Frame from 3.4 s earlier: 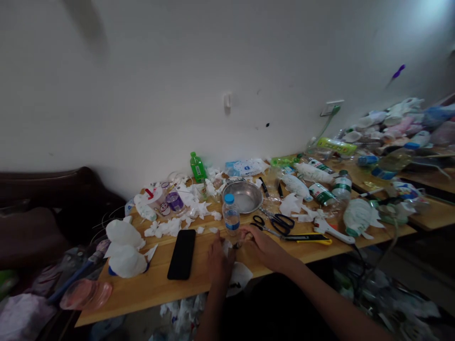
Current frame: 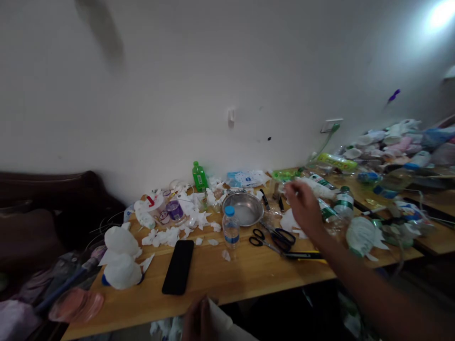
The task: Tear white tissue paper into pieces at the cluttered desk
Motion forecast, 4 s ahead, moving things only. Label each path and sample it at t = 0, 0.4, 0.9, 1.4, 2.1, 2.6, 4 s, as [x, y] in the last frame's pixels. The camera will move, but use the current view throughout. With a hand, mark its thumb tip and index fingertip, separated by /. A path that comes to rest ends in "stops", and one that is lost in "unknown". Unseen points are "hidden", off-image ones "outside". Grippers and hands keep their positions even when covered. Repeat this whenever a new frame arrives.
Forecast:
white tissue sheet with dark stain: hidden [241, 294] [246, 304] outside [236, 327] [226, 294] [230, 288]
right hand: [280, 191]/[280, 189] [243, 286]/[240, 289] [255, 292]/[248, 294] [262, 335]/[257, 339] [235, 300]/[236, 298] [233, 275]/[233, 272] [239, 275]/[233, 269]

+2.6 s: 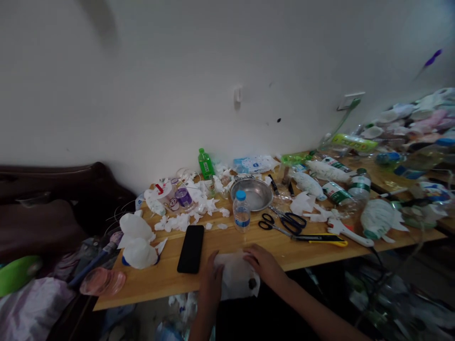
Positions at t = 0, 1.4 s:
left hand: [220, 265]/[218, 252] [235, 263]/[242, 250]

